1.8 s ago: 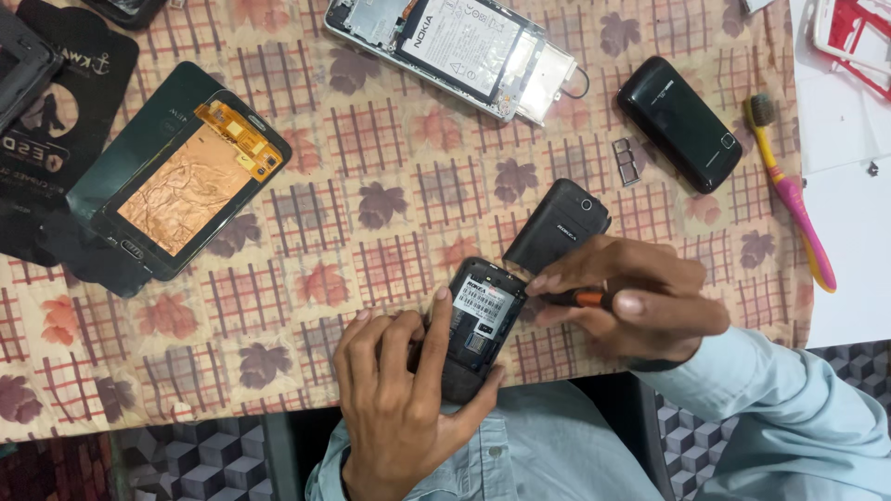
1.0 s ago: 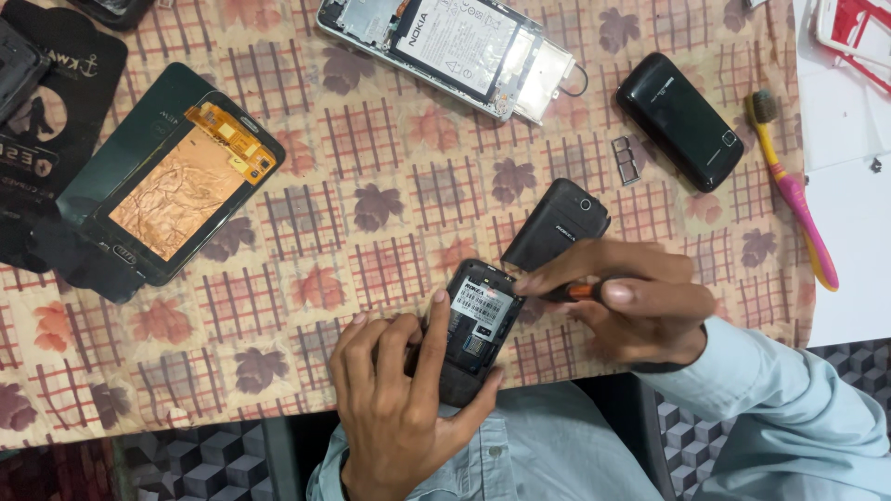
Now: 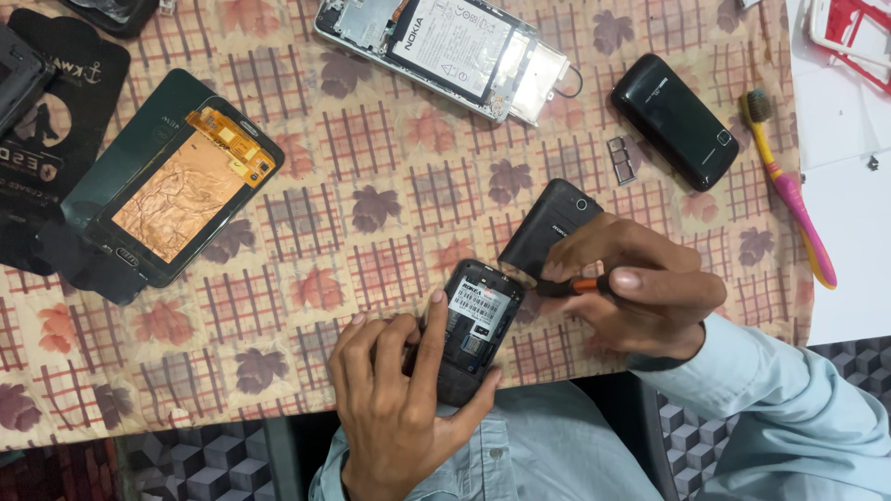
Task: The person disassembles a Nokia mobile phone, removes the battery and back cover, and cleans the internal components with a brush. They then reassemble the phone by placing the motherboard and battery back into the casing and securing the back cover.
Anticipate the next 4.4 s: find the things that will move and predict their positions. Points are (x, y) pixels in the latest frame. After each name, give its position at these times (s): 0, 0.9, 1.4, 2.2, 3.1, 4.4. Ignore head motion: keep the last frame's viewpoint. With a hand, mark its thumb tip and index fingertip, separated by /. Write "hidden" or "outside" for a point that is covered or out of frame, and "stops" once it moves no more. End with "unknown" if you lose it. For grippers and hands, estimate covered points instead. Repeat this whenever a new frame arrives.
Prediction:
orange and black screwdriver: (576, 285) (570, 291) (573, 294) (659, 269) (729, 383) (727, 331)
black phone inner frame with white label: (471, 331) (468, 329) (468, 328) (463, 324) (448, 317) (448, 317)
left hand: (492, 373)/(436, 304) (488, 371)/(434, 301) (488, 370)/(432, 302) (483, 370)/(431, 301) (587, 373)/(588, 354) (340, 283)/(346, 255)
right hand: (562, 314)/(626, 273) (575, 310)/(597, 279) (558, 316)/(610, 280) (633, 277)/(744, 251) (691, 372)/(830, 369) (685, 314)/(812, 338)

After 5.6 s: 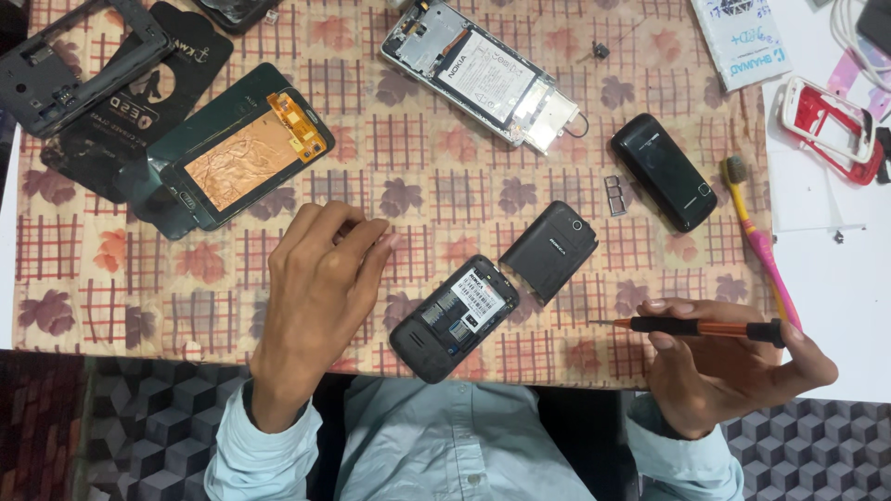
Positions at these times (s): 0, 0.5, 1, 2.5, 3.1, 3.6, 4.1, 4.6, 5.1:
orange and black screwdriver: (699, 327) (700, 246) (681, 246) (656, 282) stops
black phone inner frame with white label: (454, 319) (456, 315) (466, 319) (468, 315) (478, 313) (478, 312) (482, 325) (472, 321) (463, 324)
left hand: (385, 243)/(384, 223) (423, 337)/(402, 296) (443, 393)/(410, 309) (432, 370)/(437, 286) (428, 367)/(426, 285) (427, 370)/(424, 279) (484, 395)/(442, 283) (500, 387)/(452, 263) (501, 399)/(435, 257)
right hand: (664, 320)/(765, 336) (690, 264)/(731, 224) (674, 259)/(700, 225) (517, 360)/(504, 337) (509, 354)/(495, 342) (506, 347)/(493, 337) (493, 358)/(501, 345) (494, 370)/(498, 344) (480, 369)/(492, 346)

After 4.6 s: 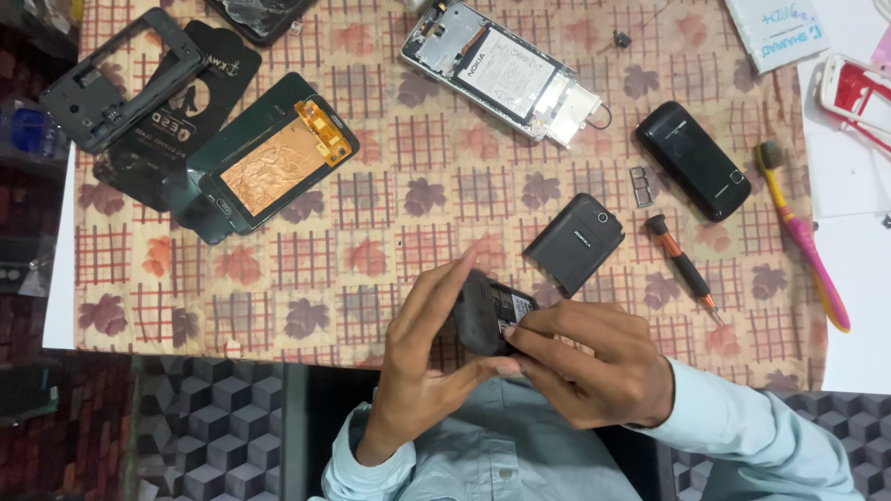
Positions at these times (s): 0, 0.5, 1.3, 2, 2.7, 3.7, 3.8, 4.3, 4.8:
black phone inner frame with white label: (493, 315) (484, 316) (486, 320) (493, 322) (481, 303) (613, 154) (561, 164) (421, 168) (447, 157)
blue phone motherboard: hidden hidden hidden hidden (502, 320) (471, 308) stops
phone front housing with display: hidden hidden hidden hidden (481, 335) (469, 321) (467, 320) stops
left hand: (521, 374)/(470, 252) (522, 386)/(453, 246) (511, 371)/(466, 250) (503, 371)/(471, 262) (502, 352)/(444, 246) (473, 351)/(435, 277) (473, 352)/(437, 279) (465, 354)/(434, 279) (465, 356)/(442, 278)
right hand: (514, 358)/(518, 332) (501, 357)/(511, 332) (498, 354)/(504, 324) (495, 363)/(498, 336) (525, 292)/(505, 265) (652, 150)/(639, 133) (576, 155)/(568, 139) (391, 149)/(362, 125) (648, 235)/(655, 199)

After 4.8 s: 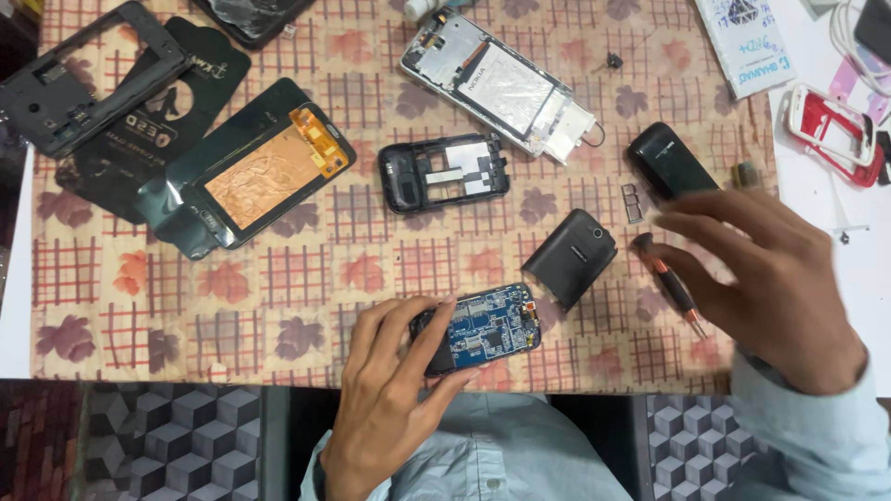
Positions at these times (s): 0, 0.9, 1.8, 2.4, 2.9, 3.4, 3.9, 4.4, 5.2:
orange and black screwdriver: (671, 284) (696, 315) (608, 373) (565, 435) (563, 430) (653, 420) (774, 318) (681, 272) (695, 298)
blue phone motherboard: (477, 328) (494, 328) (498, 329) (500, 332) (502, 319) (489, 310) (445, 264) (457, 256) (444, 262)
phone front housing with display: (479, 342) (511, 337) (501, 339) (503, 344) (515, 354) (499, 366) (499, 366) (499, 366) (474, 369)
left hand: (472, 378)/(450, 299) (469, 385)/(456, 305) (462, 383)/(455, 312) (464, 386)/(457, 315) (501, 383)/(476, 302) (473, 363)/(450, 284) (434, 313)/(418, 239) (439, 304)/(433, 232) (436, 397)/(424, 347)
right hand: (650, 256)/(658, 222) (688, 342)/(731, 290) (641, 393)/(655, 365) (573, 450)/(569, 411) (599, 499)/(572, 421) (655, 432)/(680, 408) (761, 317)/(781, 303) (695, 293)/(694, 264) (496, 398)/(480, 329)

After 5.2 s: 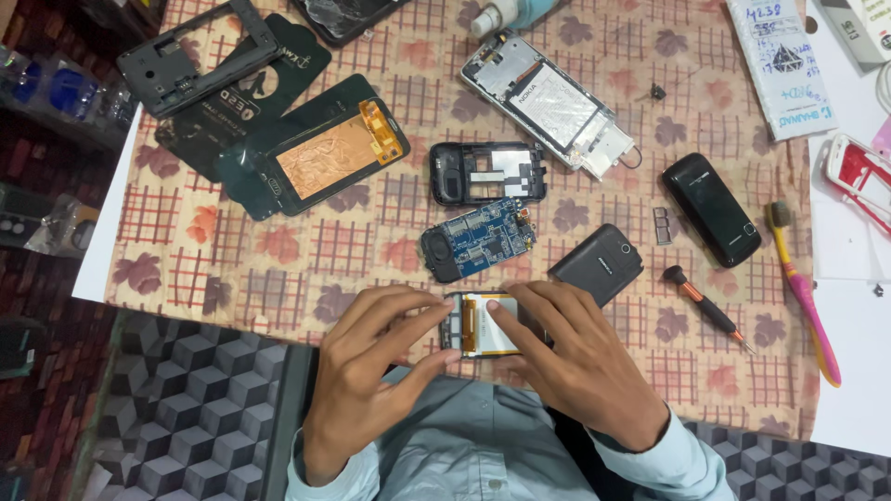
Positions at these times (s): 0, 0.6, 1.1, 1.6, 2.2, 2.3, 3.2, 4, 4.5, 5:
blue phone motherboard: (477, 241) (477, 241) (477, 241) (477, 241) (479, 241) (479, 243) (560, 220) (562, 223) (561, 225) (556, 231)
phone front housing with display: (490, 324) (549, 371) (501, 313) (508, 316) stops
left hand: (450, 357)/(446, 307) (263, 346)/(274, 299) (348, 278)/(345, 280) (345, 277)/(334, 264) (348, 274)/(333, 263) (346, 273)/(331, 262) (356, 275)/(343, 259) (299, 288)/(284, 241) (430, 313)/(421, 247) (412, 303)/(390, 237)
right hand: (502, 378)/(496, 307) (586, 420)/(559, 347) (512, 353)/(514, 307) (513, 367)/(518, 309) (500, 279)/(453, 236) (499, 275)/(454, 231) (576, 258)/(539, 192) (585, 261)/(545, 190) (587, 259)/(548, 194) (577, 265)/(537, 203)

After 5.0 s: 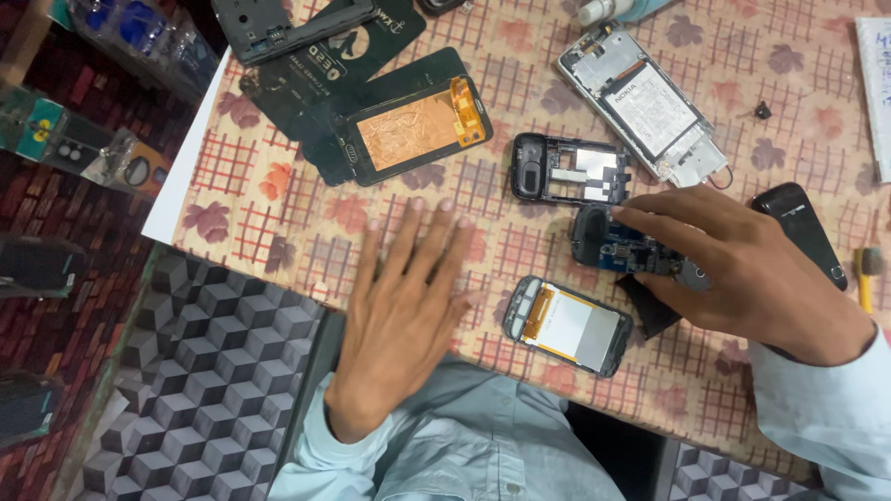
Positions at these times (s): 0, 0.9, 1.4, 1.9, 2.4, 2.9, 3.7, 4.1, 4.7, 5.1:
black phone inner frame with white label: (568, 171) (568, 171) (568, 171) (568, 171) (568, 171) (568, 171) (573, 167) (619, 123) (638, 141) (575, 157)
blue phone motherboard: (633, 246) (600, 256) (588, 246) (602, 229) (590, 240) (591, 244) (581, 234) stops
left hand: (474, 294)/(464, 223) (470, 275)/(458, 207) (466, 275)/(454, 207) (467, 274)/(455, 206) (470, 273)/(458, 210) (473, 272)/(462, 208) (471, 271)/(457, 211) (468, 274)/(456, 213) (465, 273)/(458, 213) (493, 283)/(502, 219)
right hand: (646, 284)/(620, 215) (619, 294)/(591, 227) (606, 285)/(581, 222) (620, 271)/(601, 205) (607, 279)/(583, 219) (615, 278)/(584, 218) (601, 211)/(577, 153) (630, 189)/(629, 99) (658, 196)/(652, 131) (595, 197)/(580, 144)

